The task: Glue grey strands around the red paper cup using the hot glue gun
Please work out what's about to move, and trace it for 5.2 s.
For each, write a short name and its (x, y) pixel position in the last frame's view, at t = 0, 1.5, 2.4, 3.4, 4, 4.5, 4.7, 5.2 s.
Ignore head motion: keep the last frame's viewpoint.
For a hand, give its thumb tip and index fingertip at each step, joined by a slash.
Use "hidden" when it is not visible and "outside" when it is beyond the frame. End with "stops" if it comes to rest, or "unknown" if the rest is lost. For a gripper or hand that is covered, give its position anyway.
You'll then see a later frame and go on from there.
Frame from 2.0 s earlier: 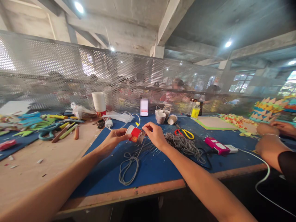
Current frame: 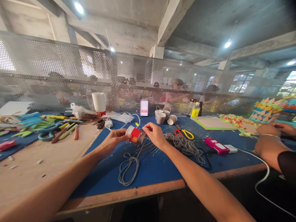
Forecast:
red and white paper cup: (135, 134) (135, 137) (132, 130) (126, 125) stops
blue hot glue gun: hidden hidden hidden (152, 127) (152, 127) (152, 128) (153, 122) (150, 120)
left hand: (133, 135)/(133, 136) (132, 136)/(134, 137) (130, 131)/(131, 132) (125, 127)/(126, 127) (123, 126)/(123, 126) stops
right hand: (143, 128)/(144, 130) (143, 130)/(143, 133) (138, 132)/(140, 126) (139, 134)/(138, 133) (154, 124)/(152, 123) (155, 131)/(156, 127) (157, 125)/(157, 122) (145, 124)/(145, 127)

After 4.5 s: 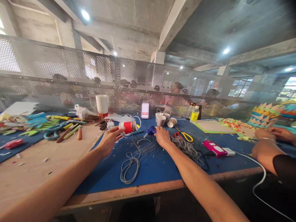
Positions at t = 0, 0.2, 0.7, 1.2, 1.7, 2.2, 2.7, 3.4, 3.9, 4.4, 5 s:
blue hot glue gun: (152, 130) (154, 124) (151, 122) (145, 129) stops
right hand: (156, 133)/(156, 129) (157, 127)/(157, 124) (146, 126)/(146, 129) (139, 133)/(140, 131) (139, 134)/(141, 132) (139, 134)/(142, 132) stops

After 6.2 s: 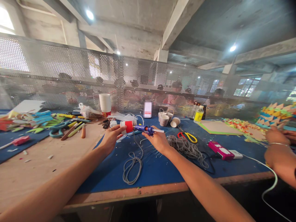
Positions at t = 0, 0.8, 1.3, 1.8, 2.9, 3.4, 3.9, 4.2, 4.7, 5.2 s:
red and white paper cup: (128, 126) (128, 126) (128, 126) (127, 125) (128, 127) (133, 129) (130, 126) (132, 129) (136, 135) (137, 137)
blue hot glue gun: (147, 129) (147, 130) (146, 131) (146, 131) (154, 122) (156, 131) (158, 132) (158, 132) hidden hidden
left hand: (127, 126)/(127, 126) (126, 126)/(127, 126) (126, 126)/(126, 126) (125, 126)/(126, 126) (127, 126)/(126, 127) (128, 126)/(129, 129) (127, 125)/(128, 128) (129, 126)/(129, 131) (134, 131)/(133, 136) (136, 133)/(135, 137)
right hand: (143, 133)/(146, 132) (143, 134)/(146, 133) (143, 134)/(146, 133) (143, 135)/(146, 134) (152, 128)/(155, 124) (158, 135)/(161, 130) (136, 140)/(136, 138) (137, 139)/(137, 139) (144, 128)/(145, 130) (146, 127)/(147, 129)

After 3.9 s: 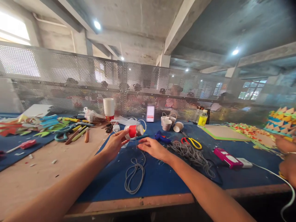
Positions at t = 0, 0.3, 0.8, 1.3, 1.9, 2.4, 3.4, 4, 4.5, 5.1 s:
red and white paper cup: (134, 131) (135, 134) (139, 140) (140, 143) stops
left hand: (130, 130)/(132, 133) (132, 131)/(132, 136) (137, 136)/(136, 141) (140, 139)/(138, 143) stops
right hand: (139, 146)/(139, 143) (140, 145)/(140, 144) (147, 134)/(148, 135) (149, 132)/(150, 134) (150, 133)/(151, 135) (150, 133)/(151, 135) stops

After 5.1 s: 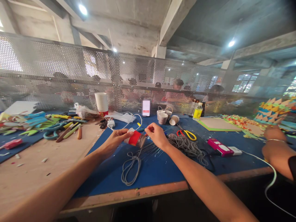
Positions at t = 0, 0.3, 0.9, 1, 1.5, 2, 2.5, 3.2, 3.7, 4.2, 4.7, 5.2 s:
red and white paper cup: (135, 138) (135, 138) (135, 139) (135, 139) (135, 139) (135, 137) (133, 133) (133, 132) (130, 129) (131, 129) (129, 128) (127, 126)
blue hot glue gun: hidden hidden hidden hidden hidden hidden hidden (162, 133) (162, 133) (154, 130) (153, 121) (147, 124)
left hand: (134, 133)/(133, 139) (134, 133)/(133, 139) (135, 134)/(133, 139) (134, 134)/(133, 139) (135, 133)/(134, 139) (134, 132)/(133, 137) (132, 130)/(131, 135) (132, 131)/(134, 131) (130, 129)/(131, 130) (131, 131)/(132, 129) (128, 128)/(130, 128) (126, 127)/(128, 125)
right hand: (145, 129)/(147, 131) (145, 130)/(147, 131) (145, 130)/(147, 131) (145, 130)/(147, 131) (145, 131)/(147, 132) (145, 127)/(147, 130) (144, 127)/(145, 128) (139, 138)/(140, 126) (156, 126)/(155, 126) (157, 132)/(159, 129) (151, 124)/(153, 122) (143, 129)/(143, 127)

